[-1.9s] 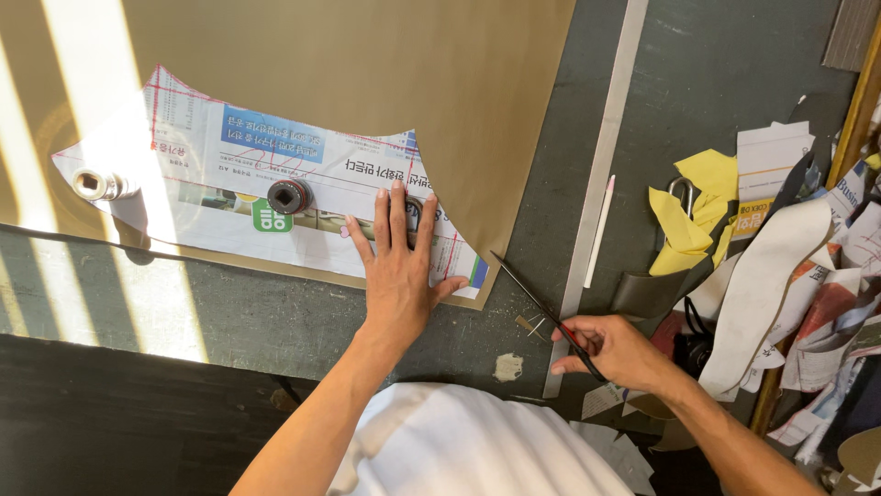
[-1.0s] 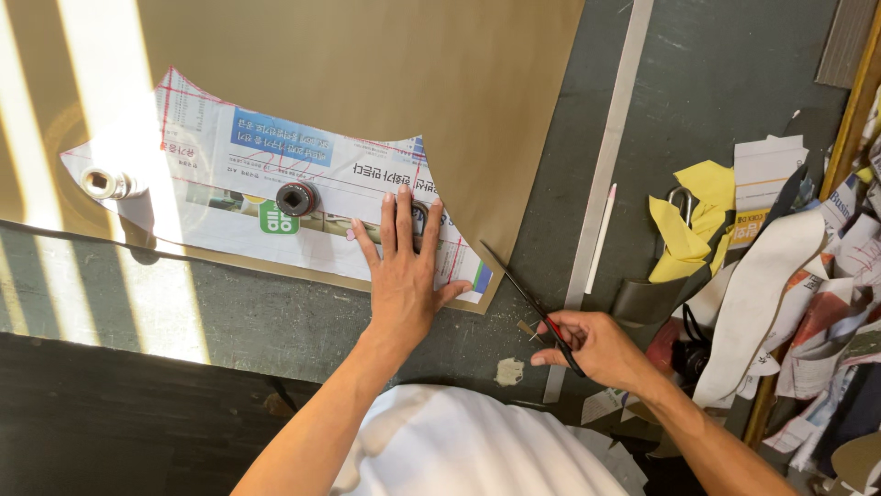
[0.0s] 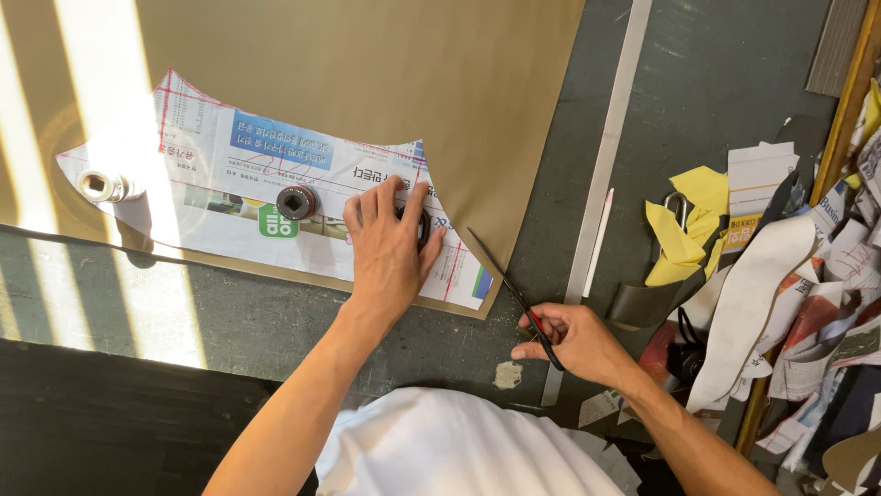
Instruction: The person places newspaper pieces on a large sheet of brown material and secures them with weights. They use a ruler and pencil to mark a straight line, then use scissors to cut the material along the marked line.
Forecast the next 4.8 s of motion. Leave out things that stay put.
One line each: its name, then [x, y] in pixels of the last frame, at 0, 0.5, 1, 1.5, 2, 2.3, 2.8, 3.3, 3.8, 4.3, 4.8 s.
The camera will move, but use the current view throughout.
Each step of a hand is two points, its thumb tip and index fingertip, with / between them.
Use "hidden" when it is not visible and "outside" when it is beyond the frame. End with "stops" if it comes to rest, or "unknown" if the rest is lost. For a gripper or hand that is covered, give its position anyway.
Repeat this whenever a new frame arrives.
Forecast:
black scissors with red and black handles: [523, 306] [515, 304] [518, 305] [513, 302] [513, 301] [505, 295] [495, 285] [485, 275] [477, 267] [471, 260] [460, 251]
left hand: [440, 232]/[422, 185] [441, 234]/[416, 170] [442, 233]/[418, 164] [442, 229]/[417, 155] [444, 228]/[419, 153] [444, 228]/[418, 154] [444, 228]/[418, 154] [442, 233]/[419, 154] [439, 233]/[418, 155] [419, 210]/[420, 156] [417, 206]/[420, 154]
right hand: [516, 356]/[525, 334] [509, 353]/[520, 333] [508, 356]/[520, 338] [502, 353]/[514, 334] [498, 351]/[512, 334] [488, 343]/[503, 330] [477, 334]/[485, 318] [467, 326]/[475, 310] [456, 317]/[467, 305] [446, 306]/[460, 301] [435, 294]/[447, 286]

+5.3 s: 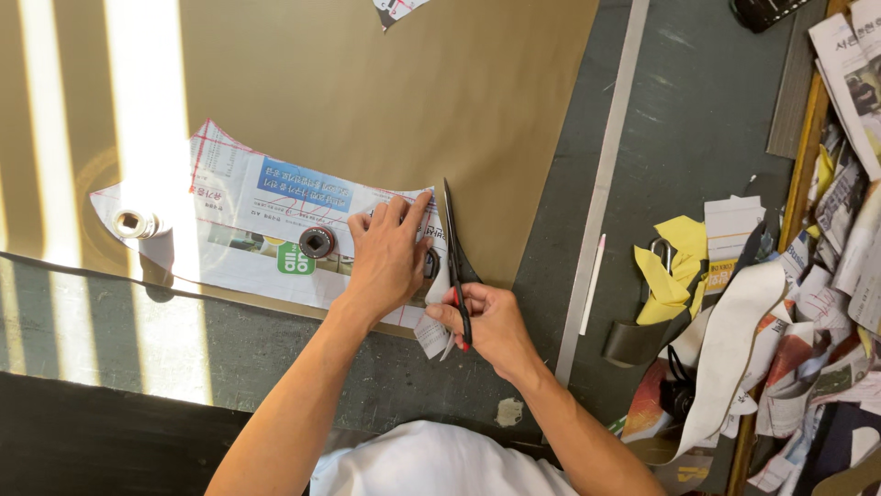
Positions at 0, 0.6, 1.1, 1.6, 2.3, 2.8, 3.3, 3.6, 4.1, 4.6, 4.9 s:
black scissors with red and black handles: [457, 273] [451, 261] [465, 267] [497, 350] [524, 345] [525, 345] [526, 340] [466, 360] [352, 356] [329, 314] [327, 311]
left hand: [425, 242]/[428, 194] [427, 245]/[428, 196] [442, 263]/[426, 193] [448, 268]/[424, 193] [464, 287]/[424, 216] [467, 289]/[426, 220] [349, 304]/[331, 268] [211, 308]/[198, 291] [164, 287]/[148, 268] [169, 272]/[134, 261] [157, 269]/[135, 262]
right hand: [432, 311]/[439, 309] [428, 299]/[438, 299] [451, 312]/[457, 310] [481, 378]/[485, 365] [527, 399]/[524, 378] [526, 398]/[526, 378] [515, 392]/[514, 369] [454, 419]/[459, 390] [354, 414]/[367, 383] [344, 374]/[357, 347] [337, 368]/[351, 343]

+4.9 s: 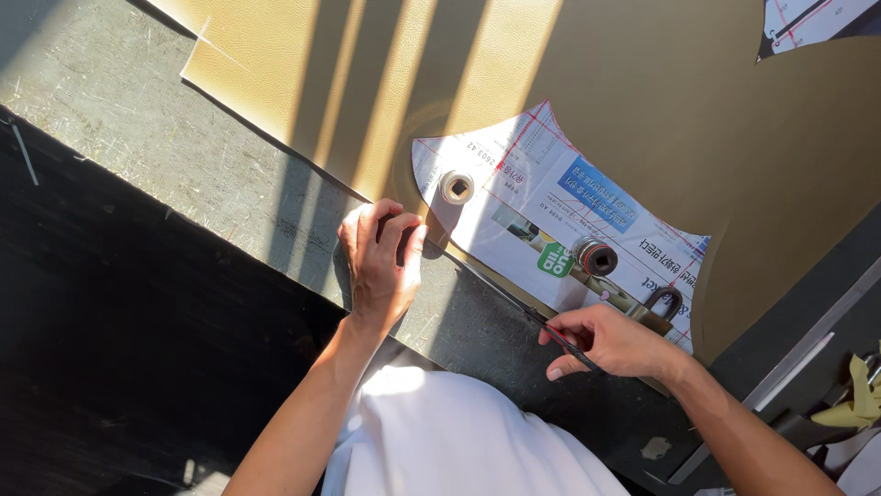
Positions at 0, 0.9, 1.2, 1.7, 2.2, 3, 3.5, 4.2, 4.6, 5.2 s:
black scissors with red and black handles: [537, 317] [525, 318] [513, 316] [502, 309] [491, 305] [469, 293] [461, 292] [440, 301] [428, 301] [412, 286]
left hand: [424, 232]/[415, 221] [417, 231]/[410, 223] [416, 232]/[410, 224] [413, 232]/[406, 224] [410, 232]/[404, 227] [408, 233]/[403, 226] [408, 237]/[403, 229] [372, 224]/[365, 184] [370, 231]/[357, 179] [363, 223]/[354, 182]
right hand: [549, 376]/[547, 352] [527, 372]/[530, 350] [515, 372]/[522, 350] [500, 367]/[511, 345] [483, 362]/[498, 340] [458, 351]/[474, 331] [445, 347]/[461, 329] [428, 347]/[437, 336] [403, 349]/[421, 337] [375, 334]/[398, 323]

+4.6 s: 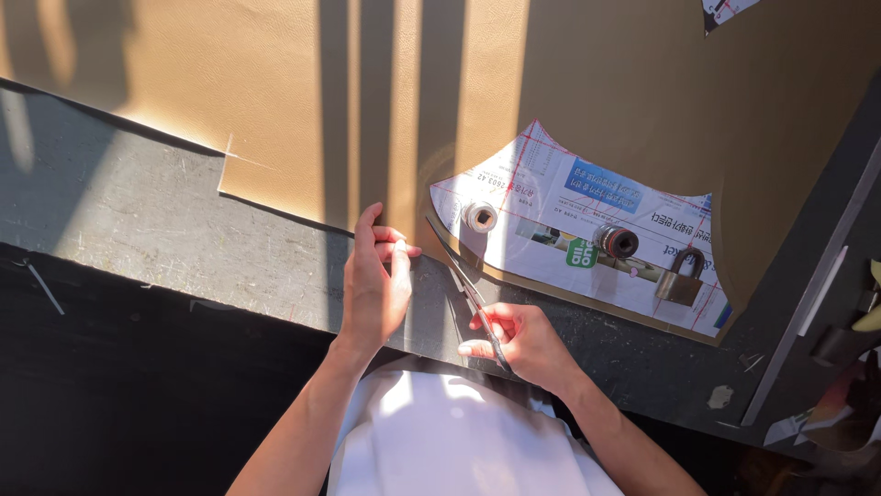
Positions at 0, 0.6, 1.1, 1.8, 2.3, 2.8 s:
black scissors with red and black handles: [472, 299] [456, 290] [441, 288] [400, 294] [365, 244] [260, 161]
left hand: [405, 250]/[382, 206] [399, 244]/[381, 210] [387, 244]/[374, 214] [407, 256]/[365, 204] [351, 170]/[361, 148] [301, 72]/[313, 51]
right hand: [463, 348]/[475, 333] [436, 341]/[452, 326] [440, 318]/[440, 330] [393, 311]/[392, 310] [321, 264]/[340, 267] [199, 145]/[207, 162]

